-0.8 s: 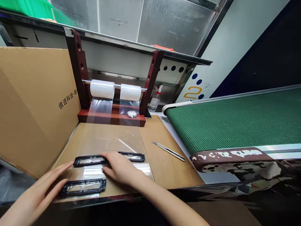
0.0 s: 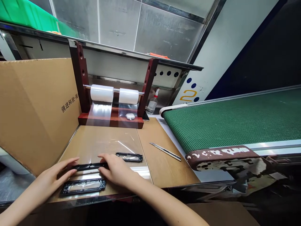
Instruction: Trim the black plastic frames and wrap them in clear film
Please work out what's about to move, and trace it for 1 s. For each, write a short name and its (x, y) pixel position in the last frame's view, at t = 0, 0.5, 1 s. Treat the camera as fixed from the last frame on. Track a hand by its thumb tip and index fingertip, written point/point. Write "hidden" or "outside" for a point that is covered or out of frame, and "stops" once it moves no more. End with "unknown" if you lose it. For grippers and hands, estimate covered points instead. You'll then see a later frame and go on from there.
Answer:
left hand: (76, 168)/(79, 159) (92, 172)/(97, 160) (121, 156)/(121, 149)
right hand: (101, 168)/(98, 155) (135, 167)/(131, 153) (138, 158)/(135, 146)

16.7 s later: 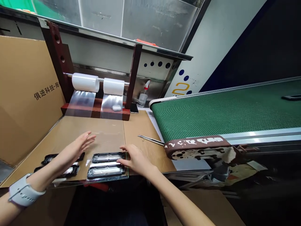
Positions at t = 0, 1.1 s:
left hand: (86, 132)/(91, 131) (90, 167)/(96, 153)
right hand: (119, 158)/(120, 147) (101, 162)/(99, 160)

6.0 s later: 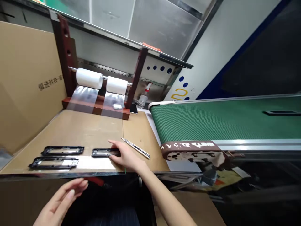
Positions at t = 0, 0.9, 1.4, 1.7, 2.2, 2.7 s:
black plastic frame: (106, 153) (112, 144) (104, 148) stops
left hand: (72, 186)/(79, 179) (91, 151)/(91, 152) (89, 153)/(87, 153) (87, 154)/(87, 151) (90, 156)/(88, 146) (86, 154)/(87, 145)
right hand: (111, 157)/(108, 141) (116, 149)/(116, 135) (111, 153)/(109, 141) (110, 155)/(109, 143) (110, 155)/(110, 142) (112, 157)/(108, 141)

